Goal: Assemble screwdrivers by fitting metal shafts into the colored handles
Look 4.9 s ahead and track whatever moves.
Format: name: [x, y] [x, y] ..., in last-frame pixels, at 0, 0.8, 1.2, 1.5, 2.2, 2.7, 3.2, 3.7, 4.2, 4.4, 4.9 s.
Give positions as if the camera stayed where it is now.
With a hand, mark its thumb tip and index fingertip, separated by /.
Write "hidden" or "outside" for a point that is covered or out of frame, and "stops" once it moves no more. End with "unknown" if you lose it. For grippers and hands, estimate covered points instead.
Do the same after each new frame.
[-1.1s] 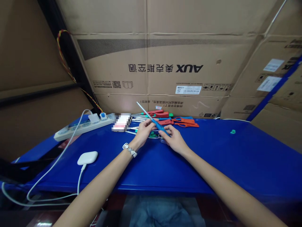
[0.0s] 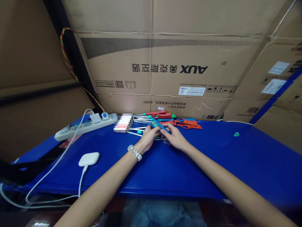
blue lighter handle casing: [160, 126] [161, 121] [160, 121] [161, 121] [171, 125] [179, 129] [190, 118] [184, 118] [190, 120] stops
blue casing half: hidden [162, 133] [144, 118] [155, 125] [157, 118] [167, 115] [184, 121] [175, 126] hidden hidden hidden
red long-neck lighter: [167, 123] [167, 123] [167, 123] [167, 123] [167, 123] [167, 123] [167, 123] [167, 123] [160, 124] [162, 123] [170, 123]
small green collar: hidden hidden hidden hidden hidden hidden hidden hidden [150, 122] [150, 124] [159, 119]
left hand: [163, 126]/[161, 125] [157, 121]/[154, 126] [148, 114]/[148, 119] [160, 130]/[157, 127] [165, 116]/[164, 119] [177, 109]/[172, 115] [179, 121]/[181, 117] [171, 124]/[171, 124] [152, 132]/[152, 133] [154, 142]/[155, 137] [166, 134]/[163, 136]
right hand: [161, 130]/[160, 128] [162, 124]/[159, 124] stops

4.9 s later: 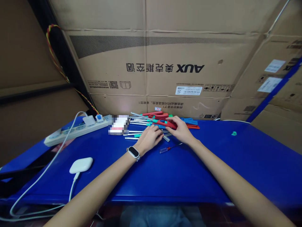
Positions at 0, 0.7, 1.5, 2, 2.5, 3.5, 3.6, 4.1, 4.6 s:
red long-neck lighter: [168, 124] [167, 152] [170, 156] [168, 161] [172, 151] [156, 134] [157, 134] [153, 129] [149, 128]
small green collar: [155, 121] [153, 133] [156, 131] [134, 115] [144, 133] hidden hidden hidden hidden
left hand: [163, 136]/[160, 138] [147, 119]/[147, 125] [158, 130]/[158, 133] [135, 112]/[135, 116] [145, 134]/[146, 133] [153, 125]/[151, 124] [153, 126]/[151, 124] [155, 131]/[153, 125] [152, 128]/[149, 125]
right hand: [167, 127]/[165, 120] [155, 137]/[153, 141] [157, 130]/[154, 139] [153, 137]/[152, 147] [163, 129]/[160, 135] [155, 136]/[153, 129] [156, 136]/[153, 129] [155, 134]/[153, 128] [152, 131]/[146, 128]

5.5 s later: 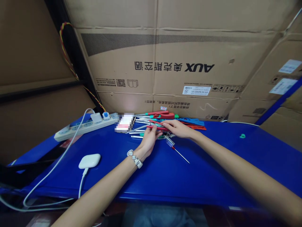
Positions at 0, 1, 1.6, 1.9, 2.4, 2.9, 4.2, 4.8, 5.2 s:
red long-neck lighter: [161, 127] [158, 127] [158, 126] [161, 128] [167, 132] [164, 142] [162, 148] stops
small clear-handled screwdriver: [173, 147] [173, 147] [173, 147] [173, 147] [173, 147] [173, 147] [173, 147] [173, 141] [178, 130]
left hand: [157, 125]/[157, 127] [164, 128]/[164, 127] [163, 126]/[163, 125] [164, 128]/[160, 128] [167, 132]/[166, 128] [162, 149]/[154, 161] [170, 152]/[167, 145] [170, 150]/[164, 148] [169, 152]/[163, 147]
right hand: [161, 124]/[158, 129] [161, 125]/[159, 130] [160, 125]/[159, 131] [161, 126]/[159, 127] [168, 137]/[161, 129] [168, 147]/[162, 132] [168, 136]/[174, 135] [170, 140]/[175, 139] [174, 129]/[177, 131]

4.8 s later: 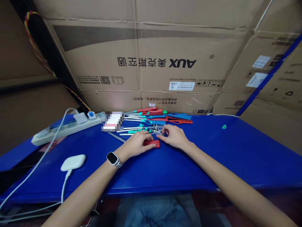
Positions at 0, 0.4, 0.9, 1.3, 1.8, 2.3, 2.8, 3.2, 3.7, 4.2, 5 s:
small clear-handled screwdriver: [160, 136] [163, 125] [159, 127] stops
left hand: [157, 145]/[153, 144] [157, 147]/[152, 143] [156, 146]/[151, 142] [157, 146]/[151, 143] [156, 146]/[152, 143] [156, 139]/[154, 131] [164, 120]/[160, 121] [162, 120]/[164, 118] [163, 120]/[159, 119] [162, 122]/[157, 121] [160, 121]/[163, 121]
right hand: [158, 135]/[163, 134] [160, 124]/[164, 126] [156, 128]/[160, 127] [154, 129]/[156, 128] [154, 125]/[163, 126] [157, 125]/[154, 127] [155, 128]/[155, 128] [154, 128]/[158, 130] [153, 128]/[157, 128] [154, 128]/[160, 127] [155, 129]/[154, 129]

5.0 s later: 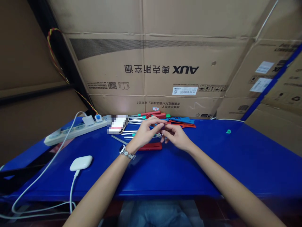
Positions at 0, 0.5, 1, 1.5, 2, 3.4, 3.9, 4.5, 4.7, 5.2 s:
red long-neck lighter: [150, 146] [150, 146] [150, 146] [150, 146] [150, 146] [150, 146] [153, 146] [154, 147] [154, 146] [154, 139]
small clear-handled screwdriver: [162, 131] [162, 130] [163, 130] [163, 130] [162, 130] [169, 128] [171, 146] stops
left hand: [164, 125]/[167, 124] [164, 124]/[166, 124] [165, 125]/[166, 124] [164, 125]/[164, 124] [165, 126]/[163, 126] [161, 132]/[158, 132] [158, 151]/[158, 145] [155, 151]/[155, 147] [155, 152]/[154, 147] [156, 149]/[153, 140]
right hand: [159, 132]/[158, 133] [158, 131]/[158, 131] [159, 130]/[159, 131] [159, 131]/[159, 129] [157, 133]/[157, 132] [166, 127]/[168, 130] [167, 140]/[174, 145] [159, 150]/[157, 145] [159, 150]/[156, 146] [159, 140]/[156, 137]

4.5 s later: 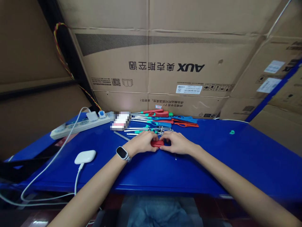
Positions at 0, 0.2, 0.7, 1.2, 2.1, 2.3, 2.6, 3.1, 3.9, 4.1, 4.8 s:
red long-neck lighter: [156, 144] [156, 143] [157, 137] [154, 130] [159, 127] [159, 128] [159, 129] [155, 126] [154, 122] [153, 123] [152, 120]
clear fuel tube: hidden hidden hidden [156, 145] [154, 140] [154, 141] [154, 140] [143, 137] [140, 136] stops
left hand: [157, 148]/[157, 144] [157, 149]/[156, 144] [158, 146]/[155, 138] [143, 134]/[145, 132] [145, 124]/[147, 125] [145, 125]/[147, 127] [144, 126]/[146, 127] [138, 126]/[141, 127] stops
right hand: [161, 147]/[159, 143] [161, 147]/[158, 143] [162, 138]/[159, 134] [166, 129]/[164, 127] [166, 128]/[168, 128] [165, 130]/[167, 129] [164, 131]/[167, 131] [164, 132]/[163, 129] [161, 123]/[163, 123] [160, 123]/[163, 123] [159, 115]/[159, 124]

